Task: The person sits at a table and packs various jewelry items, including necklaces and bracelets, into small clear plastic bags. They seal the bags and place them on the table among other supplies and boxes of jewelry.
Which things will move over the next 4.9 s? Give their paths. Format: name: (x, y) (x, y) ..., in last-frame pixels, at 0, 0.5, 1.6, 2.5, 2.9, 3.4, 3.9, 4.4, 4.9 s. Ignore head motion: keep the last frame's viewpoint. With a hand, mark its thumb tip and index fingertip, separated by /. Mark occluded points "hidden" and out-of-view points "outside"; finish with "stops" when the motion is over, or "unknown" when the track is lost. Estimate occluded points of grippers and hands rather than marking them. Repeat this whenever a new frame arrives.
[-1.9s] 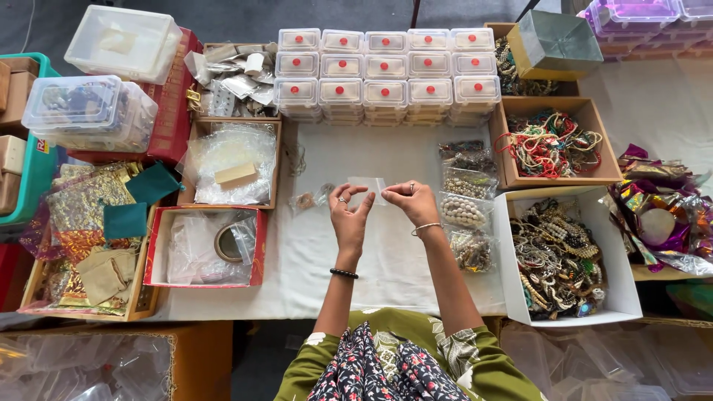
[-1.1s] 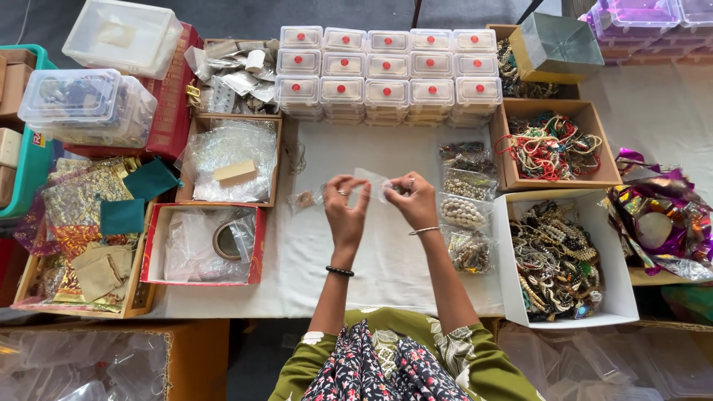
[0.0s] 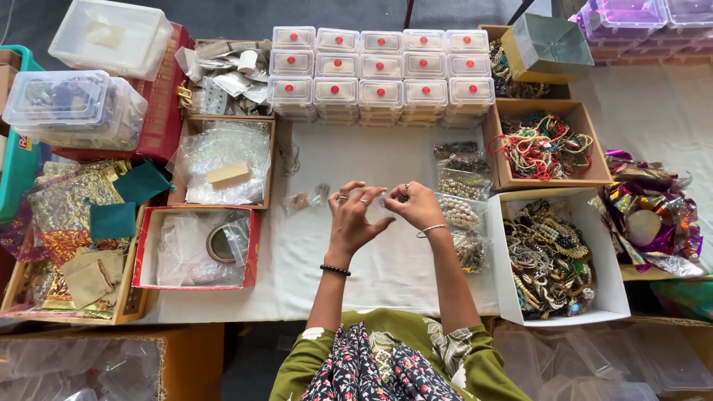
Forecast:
small clear zip bag: (381, 203) (373, 198) (367, 198) (365, 190) (371, 201) (379, 188) (377, 194) (351, 203) (306, 222)
dark green beaded jewelry: (400, 198) (380, 192) (369, 193) (366, 194) (368, 208) (381, 199) (378, 200) (351, 207) (306, 224)
left hand: (392, 223)/(385, 193) (390, 213)/(371, 184) (383, 204)/(365, 181) (390, 207)/(358, 172) (329, 186)/(371, 177) (366, 188)/(372, 183) (380, 203)/(371, 183) (341, 207)/(337, 205) (296, 236)/(286, 234)
right hand: (386, 202)/(395, 197) (381, 198)/(381, 177) (388, 202)/(379, 182) (384, 193)/(385, 188) (394, 195)/(393, 189) (391, 185)/(396, 172) (387, 198)/(388, 184) (399, 197)/(400, 188) (460, 176)/(456, 173)

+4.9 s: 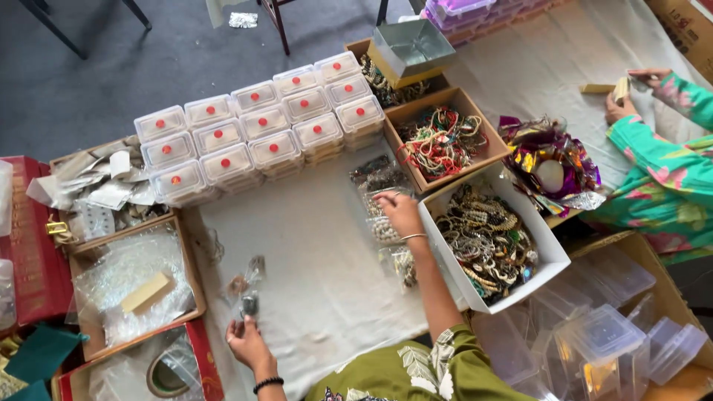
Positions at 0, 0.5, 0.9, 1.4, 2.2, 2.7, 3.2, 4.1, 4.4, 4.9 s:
cream bead necklace: hidden hidden (406, 115) (380, 182) (317, 249) (322, 252) (323, 247) (305, 253) (307, 261) (305, 254)
left hand: (247, 317)/(236, 319) (241, 321)/(236, 319) (226, 336)/(228, 334) (345, 221)/(341, 200) (277, 266)/(265, 252) (325, 256)/(334, 252) (302, 256)/(310, 253) (284, 261)/(279, 259) (257, 275)/(256, 273) (248, 289)/(220, 268)
right hand: (380, 199)/(375, 197) (398, 126)/(411, 119) (416, 104)/(410, 109) (389, 156)/(383, 160) (350, 210)/(339, 215) (325, 237)/(313, 244) (357, 206)/(354, 210) (322, 237)/(313, 246) (352, 211)/(350, 236) (348, 221)/(333, 203)

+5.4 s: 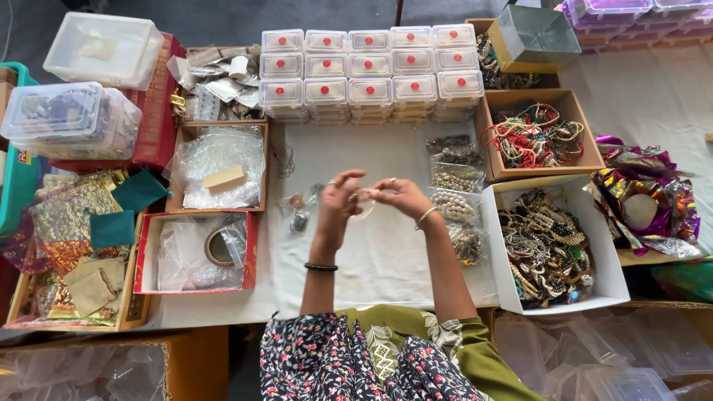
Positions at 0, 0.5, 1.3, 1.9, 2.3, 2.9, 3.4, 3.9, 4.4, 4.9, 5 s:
cream bead necklace: (363, 203) (380, 198) (442, 164) (373, 201) (370, 213) (364, 206) (375, 214) (373, 204) (353, 189) (359, 193) (356, 195)
left hand: (354, 184)/(362, 173) (337, 185)/(355, 170) (346, 180)/(365, 167) (359, 186)/(378, 187) (325, 178)/(332, 164) (336, 180)/(344, 167) (351, 182)/(364, 173) (350, 186)/(357, 172) (363, 197)/(342, 164) (363, 203)/(350, 172) (362, 203)/(348, 175)
right hand: (372, 198)/(382, 197) (375, 188)/(373, 189) (377, 190)/(378, 187) (378, 180)/(378, 178) (374, 191)/(385, 171) (369, 182)/(378, 173) (381, 189)/(381, 174) (373, 187)/(372, 157) (364, 195)/(368, 179) (367, 202)/(352, 180) (364, 199)/(355, 185)

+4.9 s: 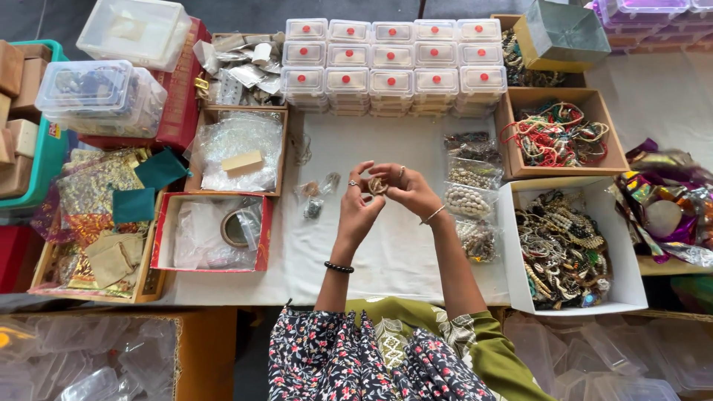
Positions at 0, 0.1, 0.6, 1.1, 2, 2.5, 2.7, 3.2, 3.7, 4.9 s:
cream bead necklace: (377, 185) (373, 187) (364, 195) (400, 193) (412, 193) (412, 203) (410, 201) (416, 197) (415, 197) (423, 199)
larger clear plastic bag: hidden hidden hidden hidden (203, 224) (199, 229) (195, 230) (150, 212) (180, 246) (177, 260)
left hand: (380, 195)/(369, 163) (378, 195)/(366, 166) (367, 197)/(358, 177) (228, 217)/(232, 222) (211, 253)/(215, 247) (197, 238)/(196, 234) (187, 230)/(185, 227) (158, 225)/(156, 222) (233, 264)/(204, 257) (223, 246)/(222, 245)
right hand: (384, 194)/(370, 171) (380, 191)/(372, 176) (370, 201)/(362, 188) (394, 194)/(400, 177) (413, 190)/(410, 183) (411, 198)/(405, 193) (408, 198)/(403, 194) (416, 192)/(410, 188) (415, 196)/(408, 191) (423, 195)/(418, 189)

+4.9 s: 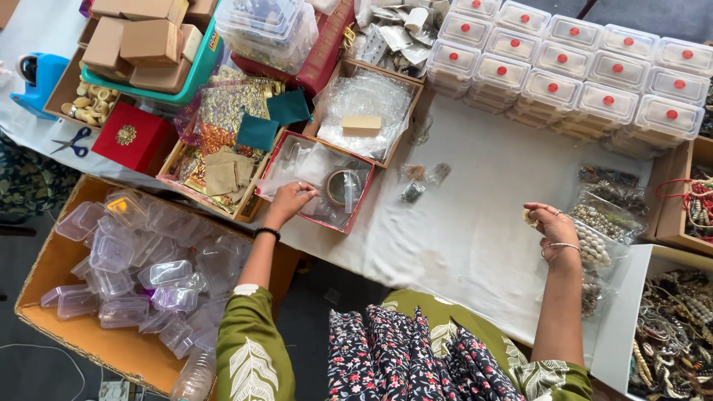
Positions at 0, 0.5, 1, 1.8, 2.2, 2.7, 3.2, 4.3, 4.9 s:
cream bead necklace: (530, 217) (479, 198) hidden hidden hidden (522, 188) (513, 193) (505, 198) (503, 196)
small clear zip bag: (305, 200) (408, 171) (481, 176) (505, 197) stops
left hand: (314, 192)/(313, 190) (408, 171)/(408, 166) (490, 184)/(485, 184) (491, 217)/(520, 179) (504, 212)/(510, 180) (513, 215)/(510, 182) (522, 210)/(517, 177) (496, 183)/(506, 189) (507, 203)/(503, 179)
right hand: (531, 213)/(528, 205) (480, 195)/(477, 188) (478, 198)/(490, 189) (496, 199)/(502, 206) (515, 197)/(518, 195) (515, 195)/(524, 175) (525, 193)/(521, 184) (526, 191)/(532, 186) (510, 200)/(513, 188)

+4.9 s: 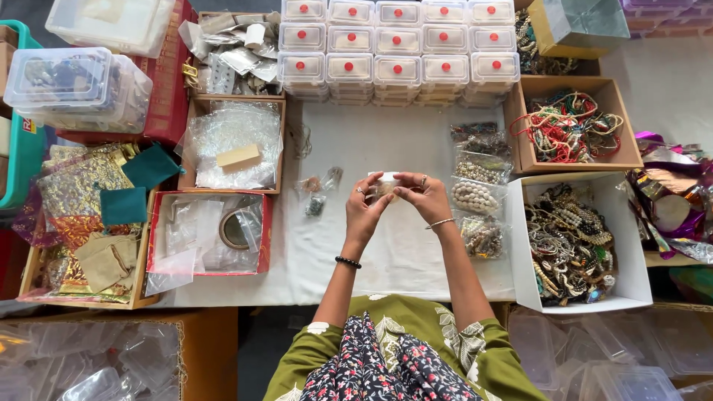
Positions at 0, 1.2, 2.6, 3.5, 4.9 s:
cream bead necklace: (385, 190) (342, 195) stops
small clear zip bag: (387, 186) (343, 194) stops
left hand: (392, 194)/(382, 173) (334, 222)/(343, 226) (331, 222)/(337, 227) (375, 177)/(377, 176) (222, 229)/(222, 226)
right hand: (397, 189)/(395, 177) (357, 173)/(358, 169) (521, 121)/(521, 110) (591, 54)/(595, 44) (442, 181)/(447, 202)

